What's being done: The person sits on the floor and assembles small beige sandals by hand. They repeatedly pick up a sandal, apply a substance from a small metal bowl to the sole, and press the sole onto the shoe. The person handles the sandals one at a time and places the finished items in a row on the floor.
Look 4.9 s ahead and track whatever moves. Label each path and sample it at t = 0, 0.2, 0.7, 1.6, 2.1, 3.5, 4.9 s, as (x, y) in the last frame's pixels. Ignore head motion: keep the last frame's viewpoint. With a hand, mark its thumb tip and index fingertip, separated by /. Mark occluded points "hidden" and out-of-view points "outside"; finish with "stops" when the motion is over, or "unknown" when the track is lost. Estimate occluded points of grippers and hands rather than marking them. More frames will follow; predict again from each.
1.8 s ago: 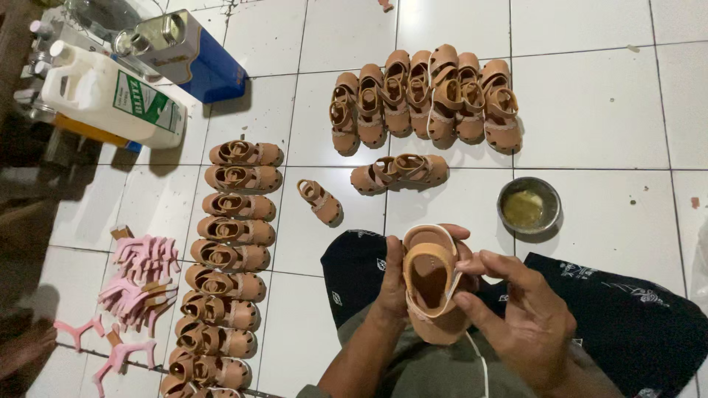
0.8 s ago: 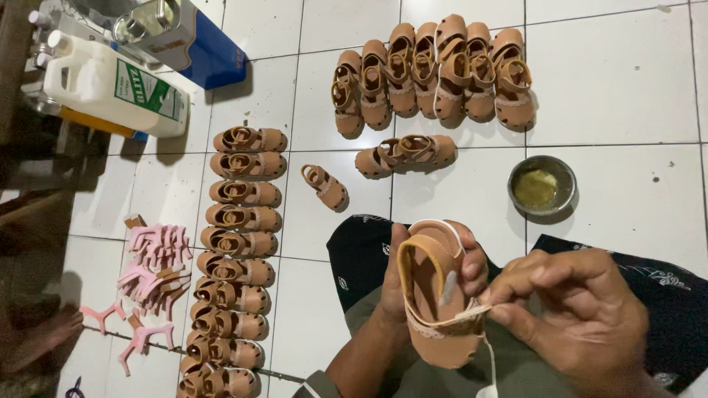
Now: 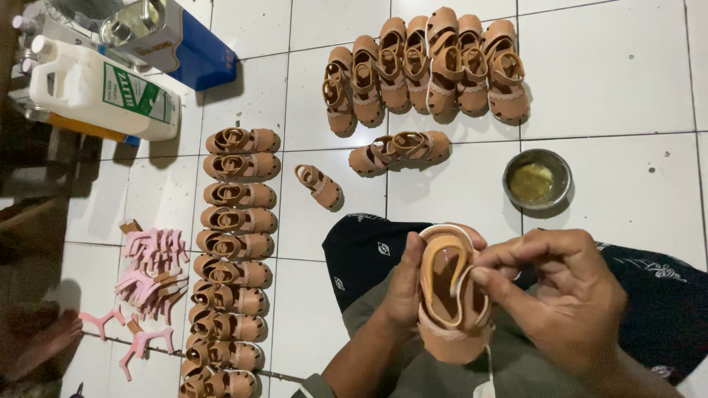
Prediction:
small beige sandal: (452, 294) (441, 261) (431, 257) (438, 262) (448, 272) (456, 246) (459, 246)
small beige sandal: (319, 187) (319, 187) (319, 187) (319, 187) (319, 187) (319, 187) (357, 204)
left hand: (404, 229)/(471, 239) (406, 244)/(441, 217) (405, 222)/(424, 217) (389, 224)/(426, 199) (397, 233)/(431, 206) (427, 222)/(428, 206) (289, 202)/(318, 183)
right hand: (492, 273)/(519, 244) (475, 262)/(499, 214) (504, 206)/(527, 175) (558, 273)/(485, 232) (545, 308)/(464, 245) (490, 278)/(519, 186) (459, 284)/(497, 205)

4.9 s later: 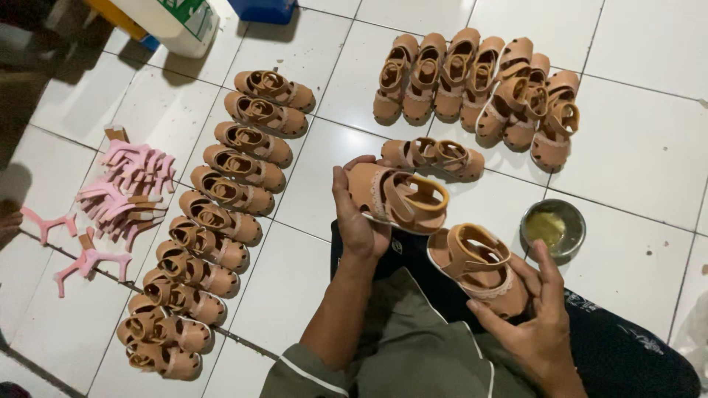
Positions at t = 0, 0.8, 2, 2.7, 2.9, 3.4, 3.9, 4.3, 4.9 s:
small beige sandal: (478, 269) (461, 270) hidden hidden (307, 77) stops
small beige sandal: (395, 197) (408, 215) (336, 79) (268, 59) stops
small beige sandal: (456, 159) (456, 159) (456, 159) (456, 159) (456, 159) (456, 159) (455, 163) (498, 209) (481, 254)
left hand: (333, 171)/(367, 162) (367, 197)/(415, 191) (338, 186)/(308, 167) (340, 188)/(313, 172) (341, 193)/(314, 175) (342, 189)/(315, 169) (436, 184)/(427, 132) (442, 172)/(436, 137) (505, 239)/(495, 225)
right hand: (475, 305)/(539, 242) (457, 308)/(531, 243) (344, 86)/(336, 58) (262, 61)/(243, 23) (299, 83)/(294, 46) (475, 238)/(498, 205) (452, 171)/(484, 104) (485, 214)/(546, 176) (514, 273)/(546, 253)

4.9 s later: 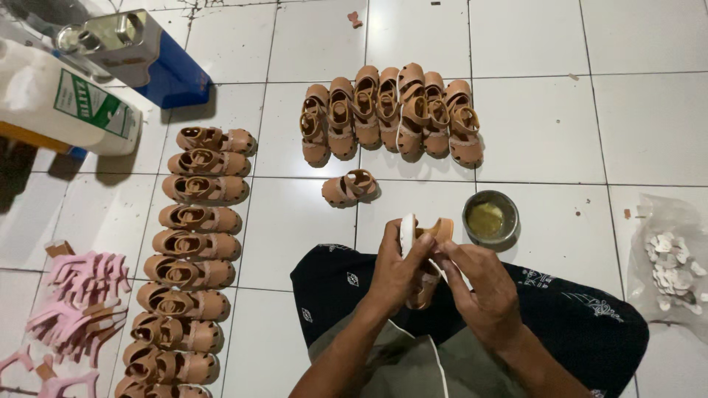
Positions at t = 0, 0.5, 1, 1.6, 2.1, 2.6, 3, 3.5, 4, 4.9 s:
small beige sandal: (425, 256) (431, 264) (444, 268) (448, 269) (414, 273) (391, 268) (395, 261) (415, 269) (424, 297) (432, 306)
left hand: (427, 238)/(420, 228) (421, 229)/(428, 228) (441, 245)/(440, 233) (453, 262)/(438, 235) (403, 249)/(416, 235) (371, 240)/(397, 226) (370, 237)/(391, 216) (402, 275)/(394, 216) (390, 284)/(404, 243) (405, 279)/(418, 252)
right hand: (444, 266)/(454, 241) (475, 293)/(512, 255) (482, 295)/(508, 243) (481, 283)/(510, 230) (482, 231)/(501, 197) (459, 237)/(473, 214) (463, 239)/(474, 229) (429, 264)/(462, 206) (549, 295)/(442, 275) (539, 289)/(440, 277)

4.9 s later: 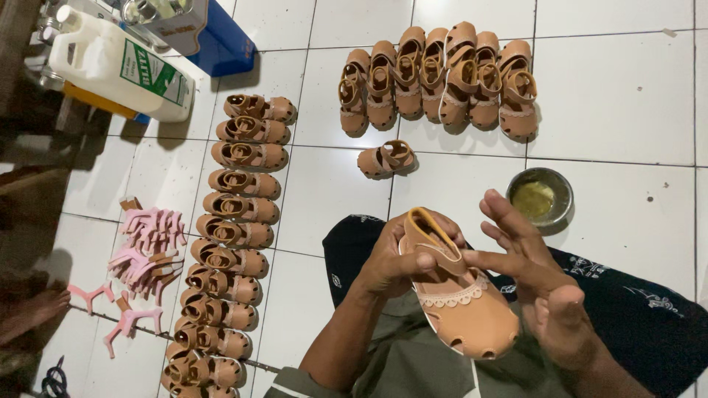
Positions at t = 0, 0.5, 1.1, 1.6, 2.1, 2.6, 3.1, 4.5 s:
small beige sandal: (459, 290) (465, 298) (456, 306) (462, 304) (465, 247) (456, 177) stops
small beige sandal: (385, 159) (385, 159) (385, 159) (385, 159) (385, 159) (383, 157) (410, 181) (479, 225)
left hand: (429, 260)/(448, 233) (452, 260)/(466, 243) (443, 265)/(463, 249) (438, 272)/(455, 248) (444, 247)/(433, 223) (403, 174)/(400, 150) (409, 161)/(406, 170) (466, 201)/(469, 221)
right hand: (578, 286)/(468, 261) (525, 363)/(498, 281) (538, 367)/(504, 286) (576, 307)/(481, 280) (469, 269)/(488, 222) (449, 201)/(499, 158) (490, 244)/(503, 215) (507, 263)/(563, 225)

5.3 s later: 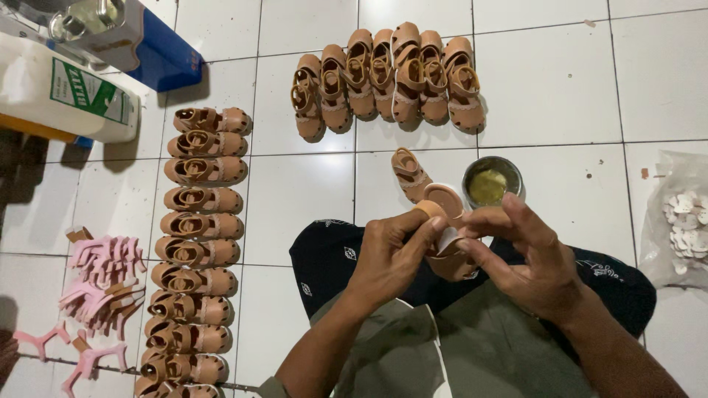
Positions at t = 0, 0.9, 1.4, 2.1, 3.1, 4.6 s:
small beige sandal: (445, 234) (464, 235) (455, 228) (439, 238) (393, 248) (419, 273)
left hand: (439, 222)/(445, 232) (427, 220)/(439, 239) (445, 225)/(451, 223) (380, 196)/(395, 188) (371, 218)/(388, 210) (375, 239)/(394, 208)
right hand: (468, 252)/(506, 200) (507, 235)/(500, 167) (479, 225)/(488, 175) (472, 213)/(462, 187) (465, 208)/(484, 181) (533, 285)/(450, 248)

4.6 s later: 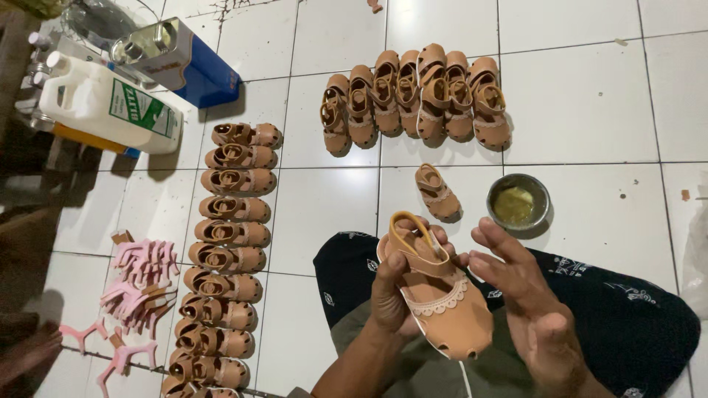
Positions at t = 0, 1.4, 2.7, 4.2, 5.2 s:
small beige sandal: (438, 192) (438, 192) (451, 216) (412, 211) (324, 263)
small beige sandal: (440, 290) (442, 290) (381, 292) (422, 288) (353, 314)
left hand: (398, 254)/(417, 225) (424, 254)/(428, 226) (356, 241)/(405, 245) (388, 244)/(419, 233) (326, 291)/(315, 267)
right hand: (558, 307)/(472, 266) (491, 346)/(472, 278) (466, 222)/(476, 165) (472, 254)/(497, 202) (450, 264)/(462, 219)

